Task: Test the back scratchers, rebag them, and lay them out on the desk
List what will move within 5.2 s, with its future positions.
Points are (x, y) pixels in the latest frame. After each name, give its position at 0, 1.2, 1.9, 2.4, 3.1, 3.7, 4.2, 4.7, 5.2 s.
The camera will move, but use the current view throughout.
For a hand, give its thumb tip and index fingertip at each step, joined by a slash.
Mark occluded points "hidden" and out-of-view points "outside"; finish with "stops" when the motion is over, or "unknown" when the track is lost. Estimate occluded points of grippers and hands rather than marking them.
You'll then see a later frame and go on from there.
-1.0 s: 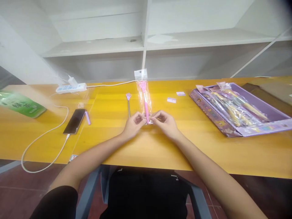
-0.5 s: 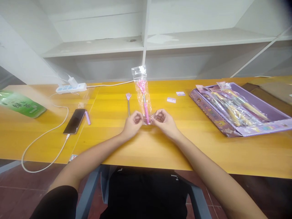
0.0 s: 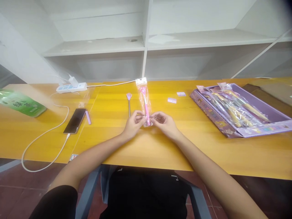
pink back scratcher in clear bag: (145, 102) (145, 105) (152, 134) (152, 135) (150, 135) (151, 135) (150, 135) (145, 130) (143, 134)
left hand: (147, 119)/(143, 116) (149, 123)/(140, 120) (141, 112)/(142, 105) (142, 113)/(142, 108) (137, 109)/(138, 111) (138, 110)/(138, 110) (140, 111)/(143, 106) (139, 109)/(138, 101) (143, 115)/(141, 103)
right hand: (150, 120)/(152, 118) (155, 115)/(152, 118) (146, 128)/(148, 127) (145, 131)/(145, 129) (144, 132)/(146, 134) (145, 131)/(146, 133) (145, 132)/(145, 133) (146, 123)/(147, 130) (170, 102)/(173, 96)

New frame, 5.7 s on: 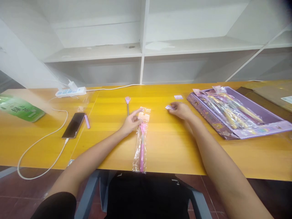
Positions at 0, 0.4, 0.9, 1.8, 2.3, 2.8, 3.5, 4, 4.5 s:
small purple paper label: (169, 108) hidden hidden (168, 109) (166, 113) (154, 110) (148, 115) stops
right hand: (169, 110)/(170, 106) (169, 107)/(167, 102) (171, 106)/(175, 106) (170, 108)/(168, 109) (164, 111)/(169, 111) (155, 111)/(157, 109) (152, 115)/(151, 114) stops

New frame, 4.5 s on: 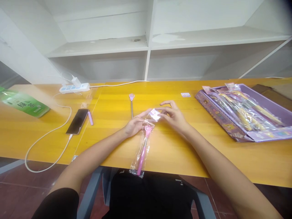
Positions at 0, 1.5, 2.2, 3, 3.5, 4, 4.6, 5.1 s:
pink back scratcher in clear bag: (145, 144) (144, 142) (144, 141) (143, 148) (143, 145) (142, 145) (143, 144) (141, 139)
small purple paper label: (155, 115) (151, 115) (149, 116) (150, 121) (149, 119) (149, 119) (148, 118) (143, 113)
left hand: (145, 120)/(152, 109) (142, 117)/(152, 107) (143, 117)/(150, 106) (150, 119)/(150, 114) (148, 116)/(146, 115) (148, 117)/(147, 119) (150, 118)/(142, 117) (140, 111)/(136, 108)
right hand: (159, 113)/(155, 110) (159, 115)/(156, 102) (159, 116)/(152, 114) (153, 115)/(153, 115) (153, 117)/(149, 118) (158, 115)/(159, 126) (149, 118)/(154, 123) (144, 127)/(147, 129)

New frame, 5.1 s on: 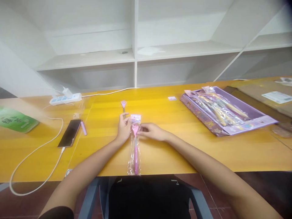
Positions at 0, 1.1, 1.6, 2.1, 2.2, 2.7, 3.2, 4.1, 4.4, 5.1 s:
pink back scratcher in clear bag: (136, 144) (191, 106) (218, 108) (226, 107) stops
small purple paper label: (136, 119) (180, 93) hidden hidden hidden hidden hidden hidden hidden hidden
purple telescopic back scratcher: (124, 108) (124, 108) (124, 108) (124, 108) (124, 108) (126, 114) (145, 123) (151, 114) stops
purple handle grip: (84, 128) (84, 128) (84, 128) (84, 128) (84, 128) (84, 128) (100, 126) (130, 120) stops
left hand: (133, 118)/(129, 114) (128, 117)/(129, 115) (132, 120)/(133, 119) (141, 134)/(144, 137) (141, 134)/(143, 138) (126, 143)/(129, 146) (88, 125)/(90, 122) (133, 121)/(134, 120) stops
right hand: (137, 133)/(141, 134) (200, 123)/(199, 121) (228, 107)/(231, 107) (152, 112)/(153, 116) (140, 114)/(142, 118) (123, 113)/(125, 112) (140, 119)/(143, 121) (154, 110)/(153, 113) (153, 110)/(149, 113) (154, 108)/(156, 110)

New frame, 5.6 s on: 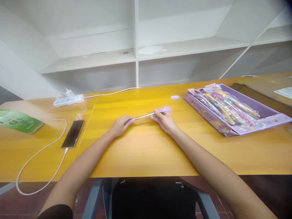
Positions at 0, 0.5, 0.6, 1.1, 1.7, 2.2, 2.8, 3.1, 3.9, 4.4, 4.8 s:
purple telescopic back scratcher: (151, 114) (146, 115) (147, 115) (146, 118) (141, 122) (138, 125) (142, 127) (144, 129) (161, 149) (160, 155) (153, 139)
purple handle grip: (130, 121) (126, 119) (126, 120) (128, 121) (134, 125) (136, 129) hidden hidden (101, 144) (99, 146) hidden
left hand: (132, 121)/(134, 121) (129, 120)/(130, 118) (129, 121)/(129, 120) (130, 122)/(129, 121) (134, 127)/(134, 126) (138, 131)/(136, 130) (137, 130)/(136, 130) (139, 130)/(135, 129) (102, 143)/(98, 144) (99, 145)/(94, 148) (138, 132)/(132, 132)
right hand: (154, 110)/(157, 112) (160, 105)/(158, 109) (159, 107)/(160, 113) (158, 110)/(166, 117) (152, 116)/(156, 124) (149, 120)/(153, 129) (146, 128)/(150, 131) (145, 128)/(146, 129) unknown

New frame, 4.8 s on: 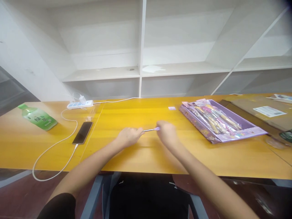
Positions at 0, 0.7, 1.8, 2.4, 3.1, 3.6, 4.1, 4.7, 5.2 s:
purple telescopic back scratcher: (150, 130) (144, 135) (155, 138) (153, 135) (146, 139) (156, 142) (157, 145) (147, 130) (144, 125)
purple handle grip: hidden hidden (110, 137) (121, 138) (133, 139) (98, 137) (108, 140) (141, 130) (137, 128)
left hand: (139, 134)/(135, 134) (143, 137)/(139, 137) (111, 137)/(106, 138) (138, 138)/(134, 138) (146, 139)/(142, 140) (105, 136)/(105, 138) (109, 141)/(106, 142) (143, 132)/(140, 132) (139, 131)/(140, 130)
right hand: (164, 127)/(161, 130) (146, 135)/(147, 137) (197, 136)/(198, 138) (170, 135)/(168, 137) (147, 138)/(148, 139) (205, 141)/(206, 148) (199, 147)/(203, 153) (153, 131)/(152, 133) (148, 128)/(147, 126)

